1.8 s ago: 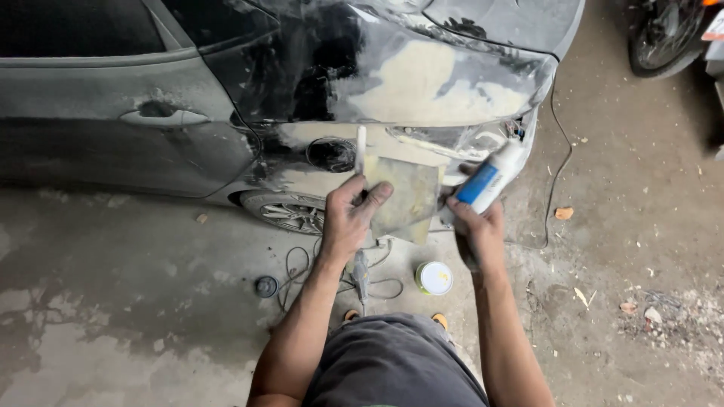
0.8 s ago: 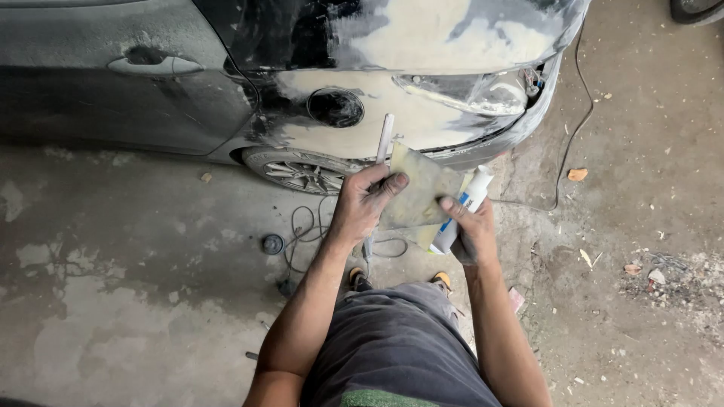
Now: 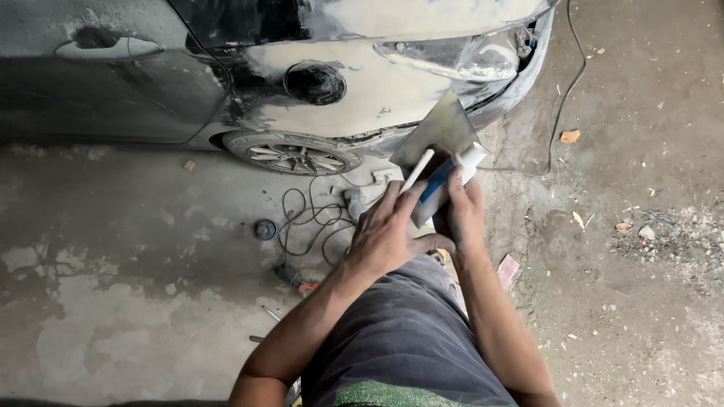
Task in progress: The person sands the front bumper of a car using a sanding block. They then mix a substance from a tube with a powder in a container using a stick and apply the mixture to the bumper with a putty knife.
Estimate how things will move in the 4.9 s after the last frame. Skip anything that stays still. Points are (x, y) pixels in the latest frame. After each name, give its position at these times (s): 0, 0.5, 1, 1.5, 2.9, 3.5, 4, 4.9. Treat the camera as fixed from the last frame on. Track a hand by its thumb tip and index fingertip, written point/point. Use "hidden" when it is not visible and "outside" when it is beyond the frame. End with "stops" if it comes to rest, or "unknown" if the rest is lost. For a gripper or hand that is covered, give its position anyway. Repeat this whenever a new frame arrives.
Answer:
white and blue hardener tube: (443, 183) (389, 186) (416, 179) (477, 209) (381, 153) outside outside hidden
white tube cap: (475, 154) (396, 147) (439, 143) (516, 190) (464, 146) hidden hidden hidden
long mixing stick: (412, 179) (351, 180) (381, 164) (455, 184) (325, 134) (201, 10) (160, 130) (216, 61)
metal putty scraper blade: (439, 133) (480, 177) (498, 210) (514, 256) hidden (385, 39) outside outside
left hand: (447, 244)/(420, 183) (397, 223)/(381, 199) (423, 211)/(400, 179) (467, 236)/(460, 197) (343, 155)/(352, 168) (266, 51)/(243, 14) (191, 137)/(193, 130) (246, 94)/(247, 72)
right hand: (456, 171)/(438, 155) (502, 172)/(494, 165) (527, 202)/(521, 202) (517, 192)/(503, 199) (463, 163)/(460, 133) outside outside outside

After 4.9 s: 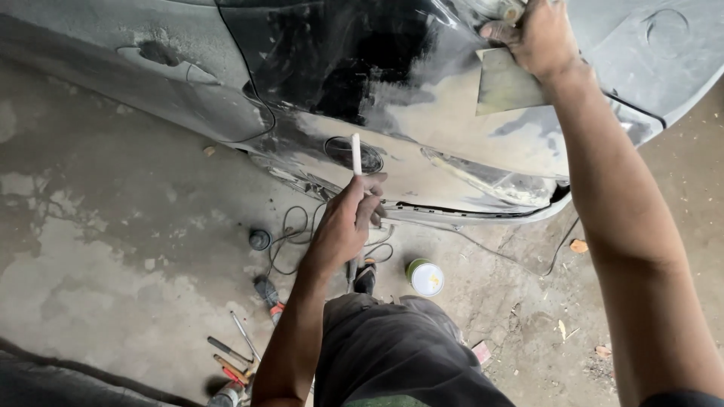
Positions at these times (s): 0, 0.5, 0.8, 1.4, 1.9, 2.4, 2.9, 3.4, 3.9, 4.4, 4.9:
long mixing stick: (358, 167) (405, 272) (446, 317) (439, 297) (435, 260) (434, 245) (426, 248) (452, 227) (448, 223) (450, 215) (468, 212)
metal putty scraper blade: (509, 81) (582, 269) (602, 314) (512, 322) (464, 257) (454, 253) (453, 257) (466, 256) (472, 255) (509, 270) (515, 270)
round white can lid: (427, 279) (427, 279) (427, 279) (427, 279) (427, 279) (474, 222) (476, 225) (472, 225) (471, 224) (508, 219) (518, 221)
left hand: (378, 199)/(382, 180) (389, 255)/(413, 238) (429, 306)/(445, 277) (457, 282)/(455, 278) (444, 249)/(444, 249) (442, 237)/(439, 233) (437, 239)/(433, 243) (451, 228)/(447, 224) (450, 223)/(446, 225) (460, 212)/(456, 215) (475, 211)/(474, 209)
right hand: (482, 33)/outside (580, 215)/(578, 223) (594, 269)/(588, 273) (504, 294)/(512, 288) (456, 242)/(475, 222) (452, 233)/(460, 234) (455, 238)/(458, 235) (481, 243)/(483, 238) (477, 237)/(479, 240) (511, 247)/(511, 249) (519, 250)/(519, 254)

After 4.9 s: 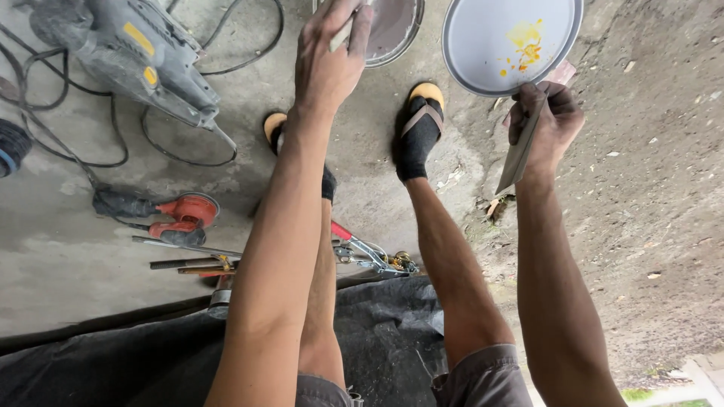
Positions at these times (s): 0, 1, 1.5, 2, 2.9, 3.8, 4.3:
long mixing stick: (346, 28) (303, 54) (252, 105) (326, 159) (353, 150) (323, 23) (357, 66)
metal putty scraper blade: (519, 149) (490, 151) (417, 99) (424, 101) (443, 96) (492, 118) (531, 223)
round white can lid: (512, 32) (483, 32) (384, 23) (351, 80) stops
left hand: (366, 10)/(364, 1) (261, 68)/(280, 56) (194, 148)/(215, 120) (306, 202)/(309, 175) (324, 234)/(326, 199) (327, 27)/(339, 34) (456, 282)/(455, 263)
right hand: (529, 83)/(530, 93) (495, 80)/(496, 88) (417, 50)/(420, 53) (452, 82)/(443, 85) (486, 69)/(471, 62) (533, 124)/(533, 118) (581, 253)/(626, 208)

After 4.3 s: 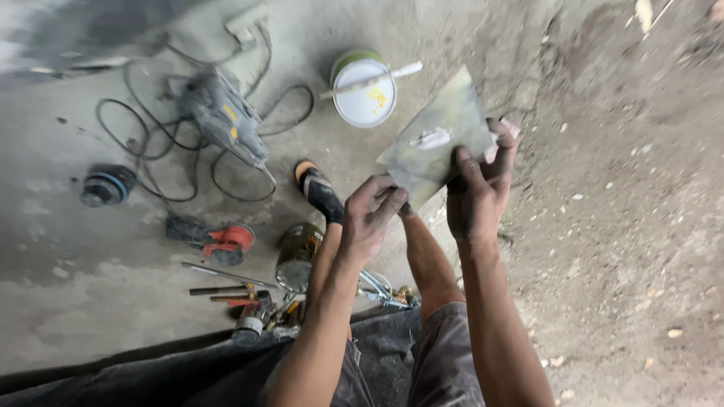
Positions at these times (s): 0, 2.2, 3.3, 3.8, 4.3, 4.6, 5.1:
metal putty scraper blade: (437, 138) outside hidden hidden hidden hidden hidden
right hand: (466, 150)/(491, 122) outside unknown

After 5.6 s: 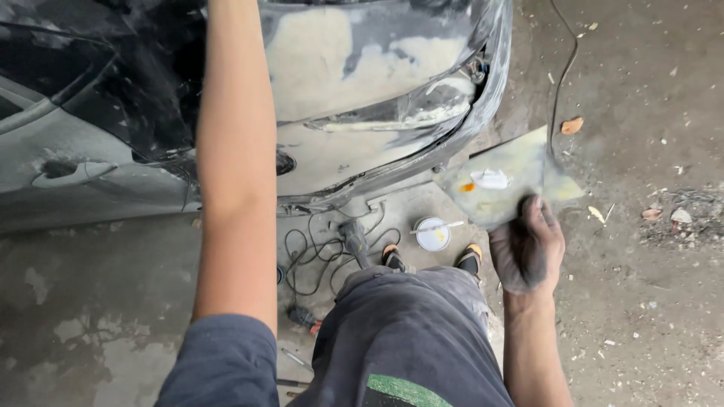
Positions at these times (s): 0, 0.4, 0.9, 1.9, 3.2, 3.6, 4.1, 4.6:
metal putty scraper blade: (500, 181) (518, 191) (406, 144) (440, 125) (405, 123) (392, 134) (372, 140) (369, 147)
metal putty scraper blade: (561, 183) (579, 196) (443, 114) (396, 115) (333, 153) (347, 129) (319, 143) (321, 130)
left hand: (342, 44)/(330, 33) (374, 33)/(380, 19) (373, 108)/(393, 79) (390, 128)/(376, 128) (319, 157)/(307, 133) (342, 149)/(343, 118) (326, 158)/(322, 138) (317, 162)/(307, 139)
right hand: (539, 198)/(521, 179) (558, 211)/(538, 191) (445, 139)/(417, 119) (430, 140)/(426, 111) (425, 139)/(423, 111) (413, 153)/(411, 125) (388, 152)/(388, 121) (373, 161)/(369, 132)

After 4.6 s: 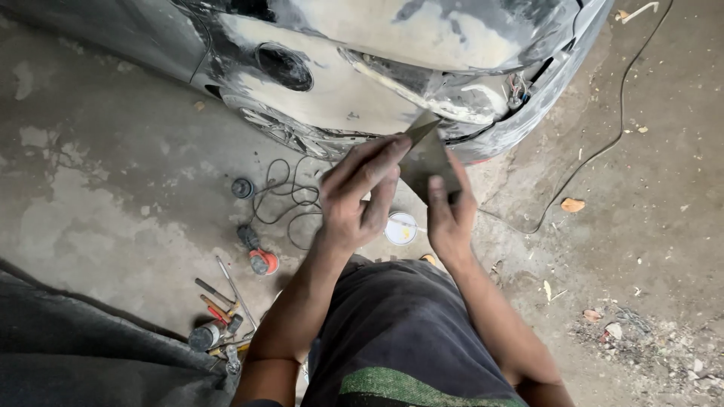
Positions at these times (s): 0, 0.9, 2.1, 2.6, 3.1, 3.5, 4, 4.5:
metal putty scraper blade: (430, 164) (442, 156) (436, 158) (453, 158) (461, 157) (457, 163) (439, 164) (440, 171)
metal putty scraper blade: (414, 136) (369, 158) (382, 156) (435, 132) (377, 153) (434, 135) (408, 140) (419, 154)
left hand: (392, 162)/(401, 140) (356, 156)/(354, 131) (363, 147)/(365, 127) (417, 159)/(426, 132) (366, 156)/(373, 134) (421, 158)/(434, 133) (398, 152)/(406, 127) (406, 158)/(417, 134)
right hand: (428, 179)/(435, 151) (454, 178)/(462, 150) (444, 176)/(452, 149) (455, 180)/(471, 152) (475, 179)/(488, 151) (462, 182)/(474, 150) (454, 180)/(465, 150) (436, 177)/(443, 151)

